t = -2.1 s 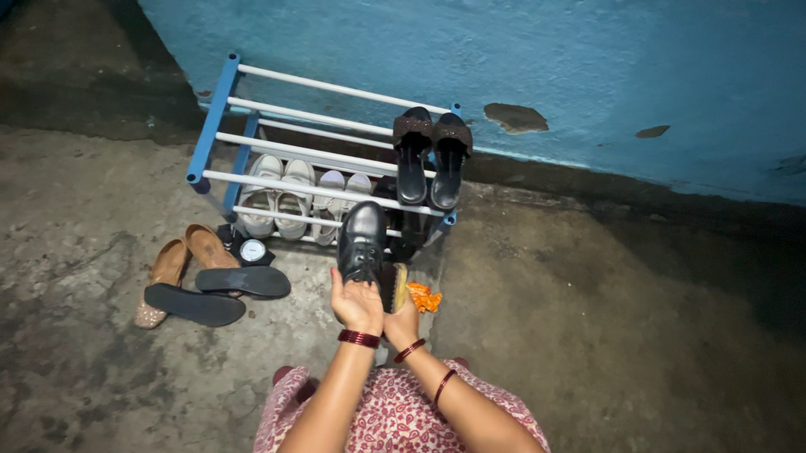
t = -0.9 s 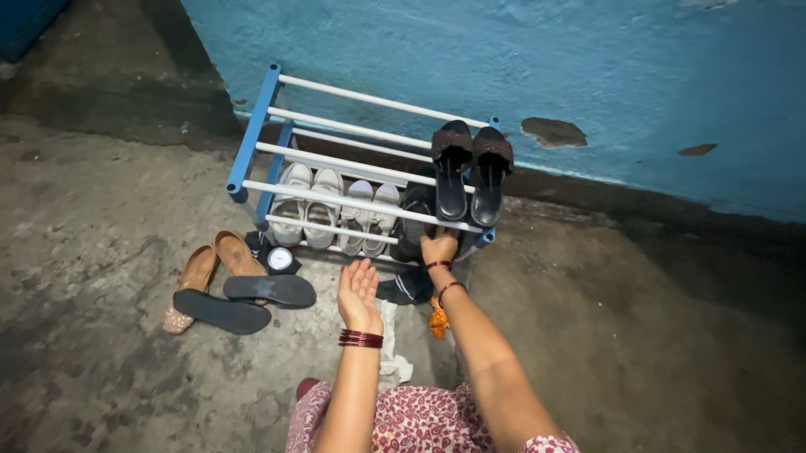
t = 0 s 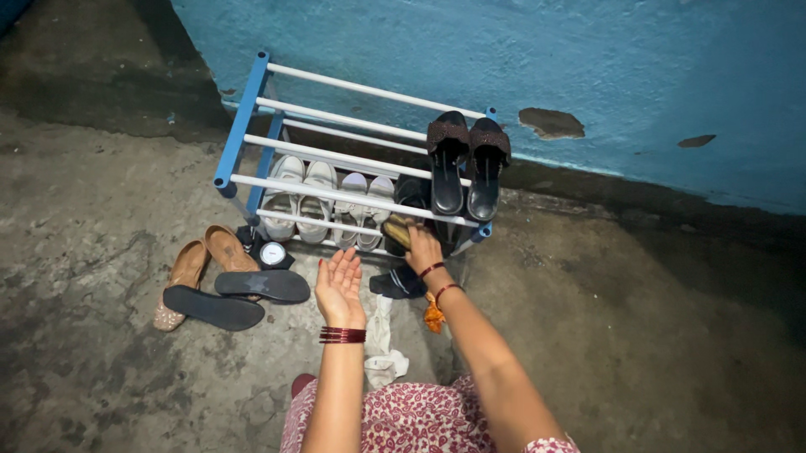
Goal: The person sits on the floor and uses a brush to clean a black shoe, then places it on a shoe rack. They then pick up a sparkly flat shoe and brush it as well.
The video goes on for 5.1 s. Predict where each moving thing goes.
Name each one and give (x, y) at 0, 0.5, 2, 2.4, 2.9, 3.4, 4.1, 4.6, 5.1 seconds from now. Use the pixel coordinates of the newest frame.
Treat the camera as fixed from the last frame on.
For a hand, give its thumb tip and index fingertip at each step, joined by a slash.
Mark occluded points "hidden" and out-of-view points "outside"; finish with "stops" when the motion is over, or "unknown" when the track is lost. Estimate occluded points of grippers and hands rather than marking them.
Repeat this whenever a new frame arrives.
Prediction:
black lace-up shoe: (438, 226) (437, 224) (491, 278) stops
wooden shoe brush: (399, 233) (403, 234) (417, 297) (428, 315) (404, 311) (398, 284) (441, 309) (464, 329) (466, 325)
grey slide sandal with sparkly strap: (262, 286) (262, 286) (262, 286) (262, 286) (262, 286) (262, 286) (269, 292) (260, 308) (293, 310)
left hand: (320, 262)/(341, 251) (322, 262)/(342, 252) (301, 265)/(323, 253) (219, 282)/(243, 264) (211, 274)/(235, 256) (281, 258)/(292, 260) (286, 294)/(281, 294) (288, 306)/(250, 298) (313, 290)/(295, 299)
right hand: (408, 251)/(409, 219) (417, 251)/(415, 223) (416, 309)/(424, 280) (414, 321)/(435, 306) (388, 322)/(405, 304) (381, 301)/(390, 283) (422, 315)/(427, 313) (445, 338)/(447, 331) (447, 334)/(452, 332)

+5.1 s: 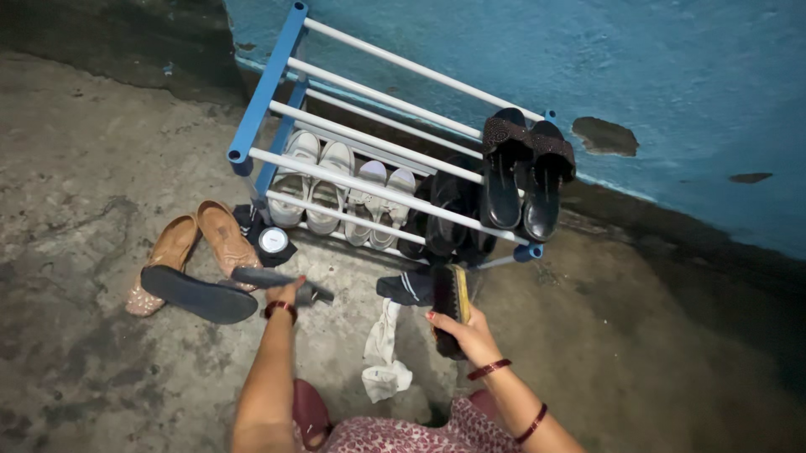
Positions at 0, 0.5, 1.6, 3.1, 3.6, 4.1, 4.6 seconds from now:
wooden shoe brush: (451, 308) (427, 274) (370, 265) (432, 252) (423, 258) (407, 243) (413, 244)
grey slide sandal with sparkly strap: (282, 283) (382, 249) (401, 291) (450, 267) (411, 298) (457, 307) (409, 291)
left hand: (305, 273)/(286, 281) (353, 251)/(341, 242) (396, 310)/(394, 282) (329, 293)/(318, 272) (359, 262)/(375, 253) (334, 250)/(368, 227) (337, 252)/(375, 232)
right hand: (432, 316)/(437, 315) (402, 288)/(417, 265) (358, 282)/(371, 266) (410, 247)/(420, 240) (409, 251)/(403, 239) (393, 257)/(419, 228) (403, 254)/(421, 223)

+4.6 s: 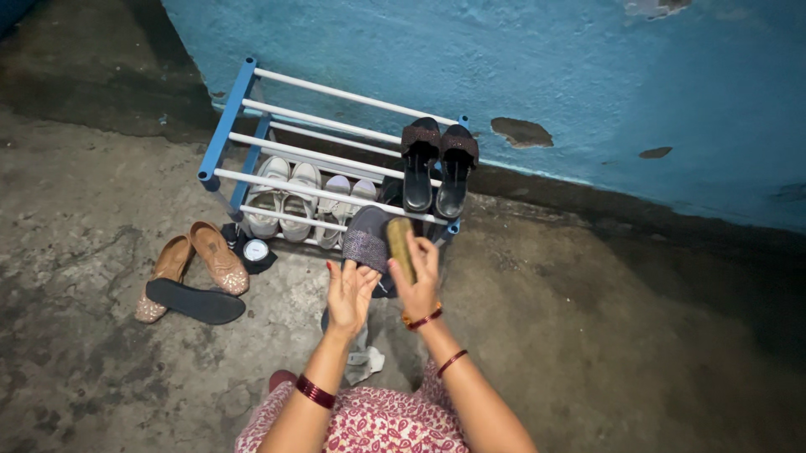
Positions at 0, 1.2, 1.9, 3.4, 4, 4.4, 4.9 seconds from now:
wooden shoe brush: (402, 252) (391, 258) (413, 247) (420, 243) (392, 258) (399, 259) (399, 260)
grey slide sandal with sparkly strap: (360, 260) (346, 271) (336, 273) (362, 266) (360, 262) (355, 255) (363, 257)
left hand: (328, 261)/(366, 242) (378, 268)/(380, 257) (369, 280)/(373, 272) (366, 267)/(372, 259) (351, 258)/(353, 257) (339, 255)/(344, 240) (348, 259)/(354, 245)
right hand: (392, 261)/(409, 231) (385, 276)/(392, 245) (405, 258)/(417, 230) (412, 260)/(418, 233) (382, 275)/(397, 240) (394, 268)/(414, 238) (377, 282)/(413, 242)

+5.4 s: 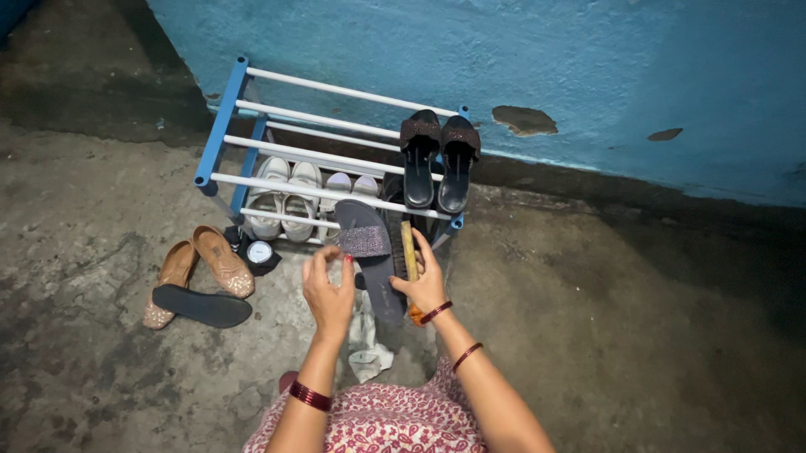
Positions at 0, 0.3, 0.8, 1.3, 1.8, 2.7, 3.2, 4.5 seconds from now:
wooden shoe brush: (405, 254) (398, 258) (410, 261) (398, 255) (443, 240) (398, 256) (418, 249) (400, 255)
grey slide sandal with sparkly strap: (371, 259) (368, 270) (380, 289) (371, 274) (366, 259) (364, 256) (361, 251) (371, 250)
left hand: (349, 261)/(339, 254) (368, 267)/(351, 242) (378, 295)/(380, 285) (349, 265)/(355, 265) (327, 261)/(332, 257) (368, 272)/(357, 264) (365, 275)/(356, 271) (344, 268)/(341, 254)
right hand: (390, 282)/(412, 230) (391, 290)/(399, 234) (413, 291)/(408, 238) (390, 269)/(410, 231) (428, 247)/(446, 217) (389, 276)/(401, 239) (407, 261)/(421, 230) (390, 270)/(403, 235)

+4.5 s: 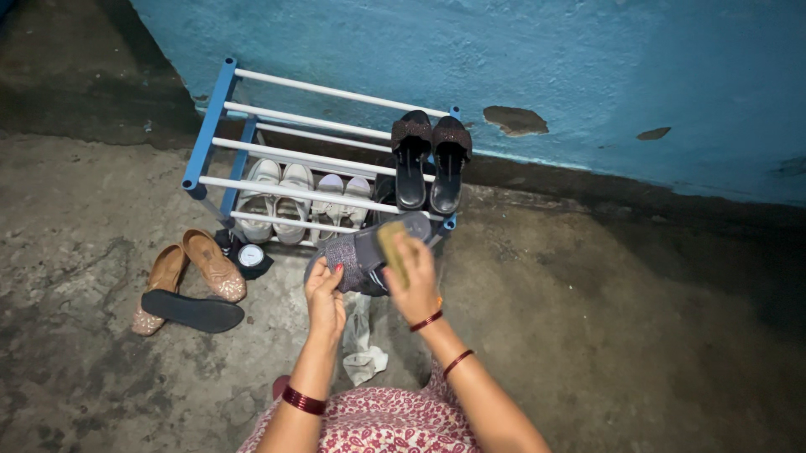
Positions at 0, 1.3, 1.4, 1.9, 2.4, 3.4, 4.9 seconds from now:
wooden shoe brush: (395, 254) (390, 259) (384, 260) (400, 250) (416, 242) (369, 271) (400, 250)
grey slide sandal with sparkly strap: (366, 250) (374, 247) (370, 243) (379, 244) (375, 245) (369, 233) (353, 232)
left hand: (340, 268)/(336, 255) (331, 264)/(344, 249) (326, 263)/(339, 249) (331, 267)/(346, 253) (332, 269)/(342, 252) (331, 272)/(344, 247) (314, 262)/(328, 240)
right hand: (385, 269)/(397, 235) (380, 276)/(395, 240) (377, 280)/(384, 244) (389, 267)/(407, 233) (403, 258)/(421, 226) (362, 293)/(367, 260) (388, 265)/(410, 237)

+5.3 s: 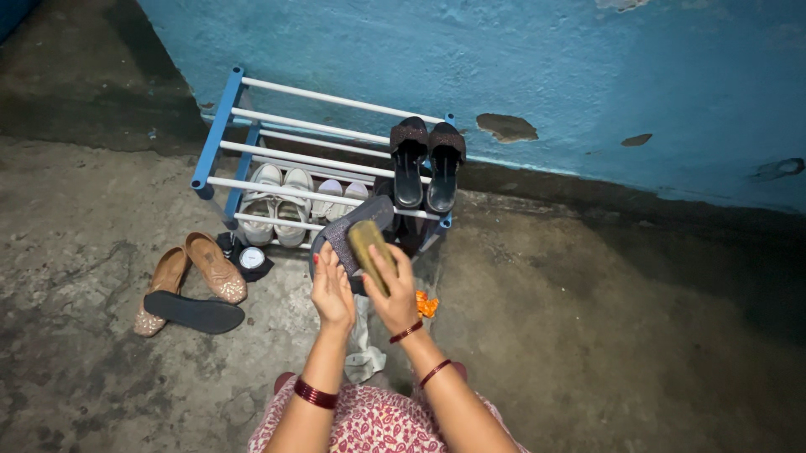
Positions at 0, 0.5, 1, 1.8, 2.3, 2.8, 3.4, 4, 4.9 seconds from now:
wooden shoe brush: (371, 257) (359, 265) (360, 266) (370, 270) (364, 276) (395, 254) (386, 258) (382, 262) (375, 270)
grey slide sandal with sparkly strap: (353, 235) (350, 235) (351, 244) (352, 266) (356, 260) (369, 274) (364, 270) (364, 268) (360, 246)
left hand: (314, 260)/(330, 240) (316, 259)/(335, 240) (323, 259)/(338, 245) (331, 253)/(354, 251) (310, 255)/(337, 248) (341, 258)/(363, 260) (338, 259)/(360, 255) (334, 258)/(355, 250) (286, 266)/(334, 246)
right hand: (365, 276)/(373, 245) (354, 289)/(360, 259) (355, 291)/(362, 258) (362, 291)/(369, 261) (358, 299)/(362, 268) (388, 271)/(398, 244) (379, 276)/(388, 249) (376, 282)/(383, 254) (366, 288)/(383, 257)

